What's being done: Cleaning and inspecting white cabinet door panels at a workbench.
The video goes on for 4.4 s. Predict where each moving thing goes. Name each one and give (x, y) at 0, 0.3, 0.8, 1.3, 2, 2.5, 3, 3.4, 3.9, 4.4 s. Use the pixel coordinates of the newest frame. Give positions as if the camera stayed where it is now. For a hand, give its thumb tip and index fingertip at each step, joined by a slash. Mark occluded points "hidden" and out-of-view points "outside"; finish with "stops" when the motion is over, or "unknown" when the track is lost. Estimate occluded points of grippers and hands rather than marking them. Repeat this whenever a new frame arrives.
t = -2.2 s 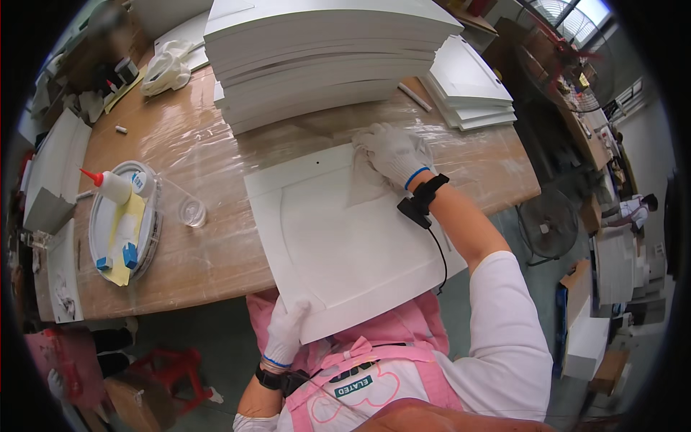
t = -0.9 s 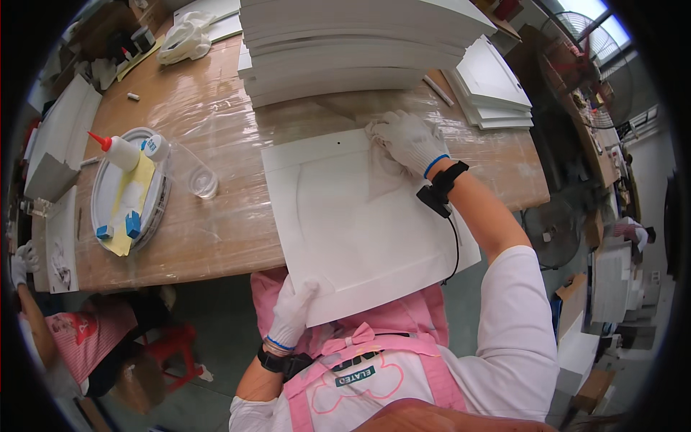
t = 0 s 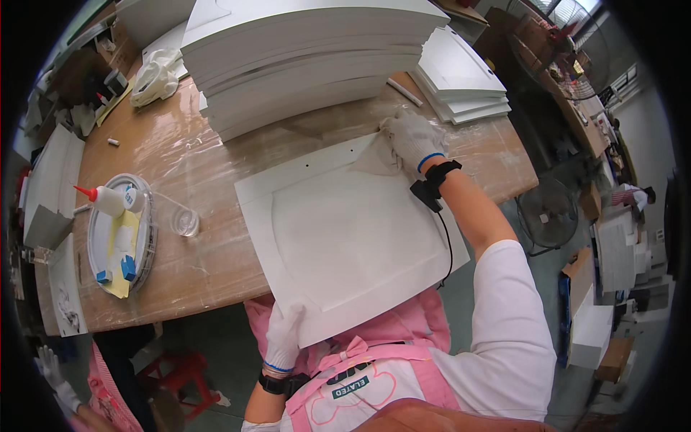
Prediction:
white wiping cloth: (383, 154) (385, 154) (373, 155) (382, 150) (426, 229) (484, 219) (435, 213) (435, 182) (409, 160) (415, 261)
left hand: (297, 305)/(295, 292) (296, 306)/(294, 293) (294, 306)/(294, 293) (293, 305)/(291, 294) (288, 304)/(287, 290) (278, 301)/(278, 289) (274, 301)/(279, 292) (274, 300)/(277, 292) (283, 305)/(283, 291) (292, 307)/(294, 296)
right hand: (389, 136)/(381, 130) (393, 134)/(387, 129) (388, 135)/(384, 129) (386, 135)/(385, 129) (435, 205)/(431, 199) (478, 198)/(477, 195) (433, 220)/(426, 217) (428, 171)/(423, 167) (409, 157)/(405, 154) (403, 230)/(397, 226)

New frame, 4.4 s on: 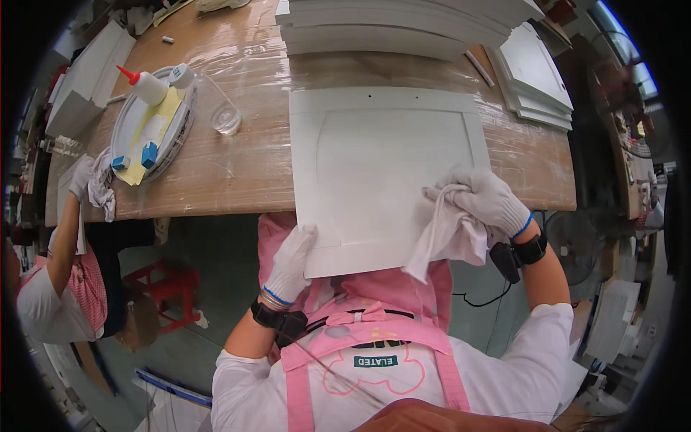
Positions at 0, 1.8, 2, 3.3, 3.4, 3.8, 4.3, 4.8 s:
white wiping cloth: (450, 229) (524, 221) (416, 214) (457, 188) (442, 192) (446, 200) (501, 227) (524, 206)
left hand: (310, 234)/(315, 224) (284, 239)/(321, 237) (306, 247)/(321, 239) (312, 247)/(322, 239) (311, 246)/(321, 238) (311, 248)/(319, 241) (305, 251)/(313, 238) (288, 227)/(298, 217)
right hand: (450, 192)/(444, 187) (527, 233)/(531, 215) (423, 247)/(418, 228) (465, 211)/(472, 206) (455, 216)/(462, 211) (450, 231)/(457, 220) (509, 234)/(512, 232) (540, 181)/(531, 178)

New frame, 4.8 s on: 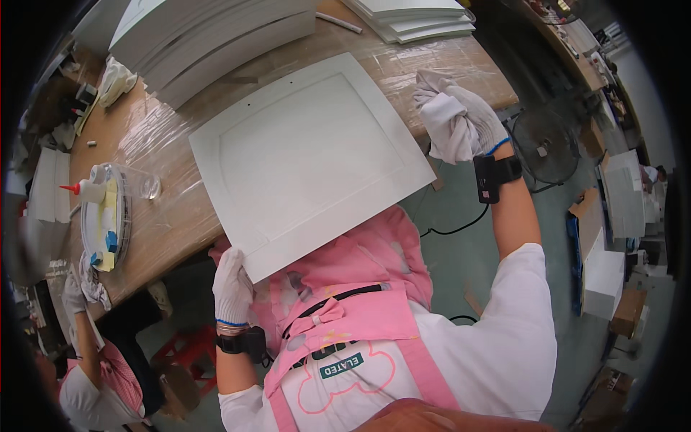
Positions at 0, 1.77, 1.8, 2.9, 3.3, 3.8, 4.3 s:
white cabinet door panel: (308, 164) (284, 179) (284, 179) (275, 188) (274, 189) (285, 191) (285, 190)
white wiping cloth: (445, 121) (457, 139) (447, 137) (323, 225) stops
small metal scraper blade: (241, 80) hidden hidden hidden (231, 72) (330, 102) (332, 99)
left hand: (231, 253)/(238, 241) (229, 266)/(233, 248) (229, 266)/(233, 248) (251, 267)/(260, 251) (230, 250)/(242, 236) (236, 250)/(249, 240) (233, 240)/(241, 227)
right hand: (439, 86)/(427, 89) (443, 112)/(436, 97) (431, 108)/(422, 94) (243, 80)/(248, 77) (243, 71)/(248, 68) (343, 105)/(347, 105) (340, 109)/(342, 101)

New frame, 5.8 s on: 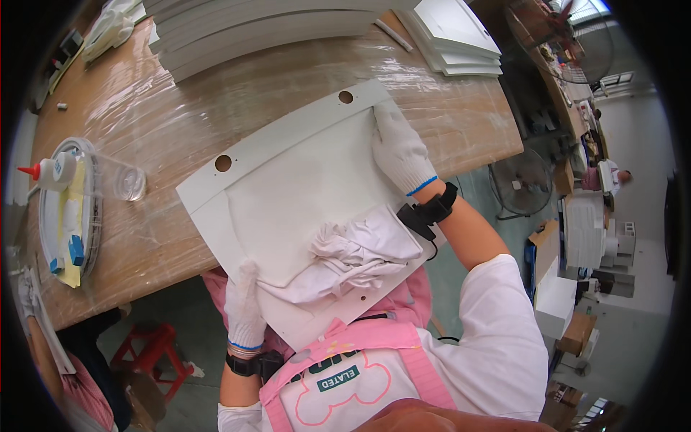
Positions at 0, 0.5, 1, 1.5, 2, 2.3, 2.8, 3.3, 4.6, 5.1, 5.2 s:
white cabinet door panel: (308, 207) (307, 208) (316, 210) (319, 210) (322, 209) (320, 210) (318, 210) (318, 211) (322, 206) (318, 209) (316, 206)
small metal scraper blade: (375, 112) hidden hidden hidden hidden hidden (287, 154) (299, 147) (270, 169) (287, 167) (297, 167)
left hand: (248, 264)/(251, 247) (245, 262)/(247, 244) (251, 258)/(256, 240) (255, 254)/(265, 240) (260, 249)/(271, 240) (258, 249)/(272, 241) (259, 248)/(272, 241) (258, 249)/(272, 244) (260, 245)/(271, 240) (260, 253)/(269, 249) (258, 260)/(267, 258)
right hand: (379, 130)/(378, 113) (358, 143)/(361, 125) (315, 173)/(319, 151) (323, 167)/(326, 140) (271, 209)/(264, 176) (282, 186)/(279, 160) (290, 195)/(285, 167) (300, 179)/(301, 160) (272, 201)/(268, 175) (296, 184)/(287, 162) (310, 184)/(301, 163)

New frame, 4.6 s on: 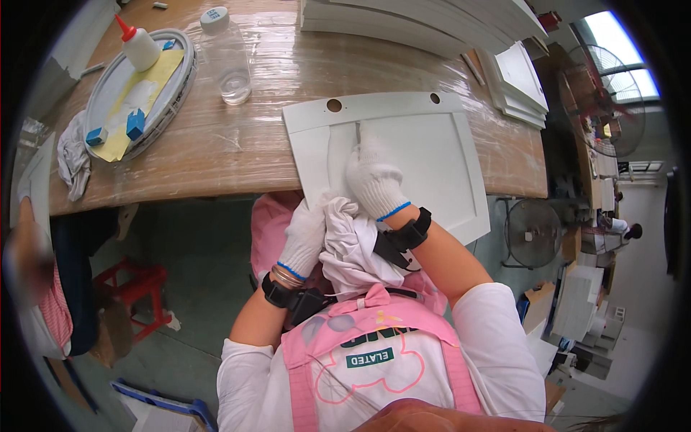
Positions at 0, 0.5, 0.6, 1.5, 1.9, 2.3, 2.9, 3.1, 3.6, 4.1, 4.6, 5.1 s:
white cabinet door panel: (389, 178) (384, 180) (381, 178) (378, 175) (386, 173) (389, 184) (374, 175) (376, 173) (372, 169) stops
white wiping cloth: (353, 246) (353, 246) (353, 246) (353, 246) (358, 241) (362, 191) (425, 121) stops
small metal scraper blade: (358, 132) (378, 133) (384, 137) (343, 158) (378, 184) (367, 149) (328, 122) (314, 111) (303, 137) (306, 133) (308, 116) (312, 99)
left hand: (324, 192)/(330, 195) (321, 200)/(326, 202) (316, 206)/(323, 208) (315, 219)/(318, 219) (312, 206)/(325, 206) (293, 213)/(311, 201) (309, 244)/(314, 231) (320, 244)/(332, 244) stops
right hand: (351, 159)/(354, 136) (382, 149)/(378, 130) (392, 153)/(388, 136) (363, 172)/(351, 152) (391, 196)/(387, 204) (374, 165)/(363, 173) (346, 132)/(344, 126) (333, 118)/(331, 114) (327, 140)/(319, 135) (331, 131)/(325, 127) (327, 135)/(320, 129) (331, 107)/(326, 104)

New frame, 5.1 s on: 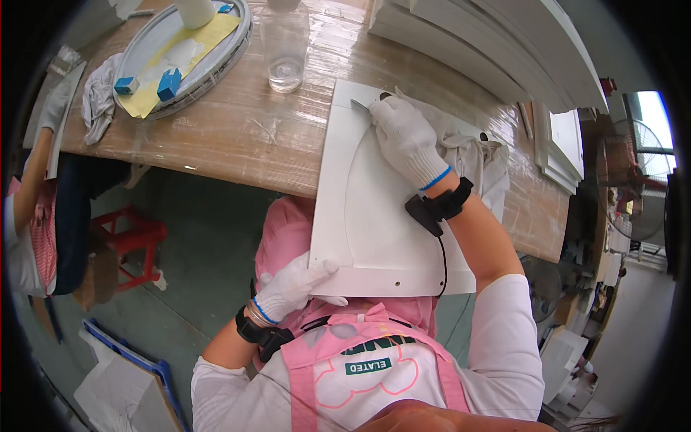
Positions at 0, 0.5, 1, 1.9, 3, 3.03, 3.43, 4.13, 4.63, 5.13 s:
white cabinet door panel: (405, 198) (404, 196) (406, 188) (405, 178) stops
small metal scraper blade: (361, 108) (335, 166) (320, 227) (354, 210) (322, 215) (323, 215) (320, 220) (319, 220) (368, 190) (400, 186)
left hand: (333, 258)/(345, 260) (334, 257)/(344, 254) (322, 271)/(332, 246) (304, 255)/(321, 243) unknown
right hand: (379, 122)/(374, 117) (363, 178)/(350, 166) (350, 230)/(340, 218) (373, 222)/(365, 209) (346, 224)/(324, 203) (346, 224)/(324, 202) (345, 229)/(321, 206) (341, 235)/(321, 207) (381, 204)/(374, 183) (412, 201)/(407, 182)

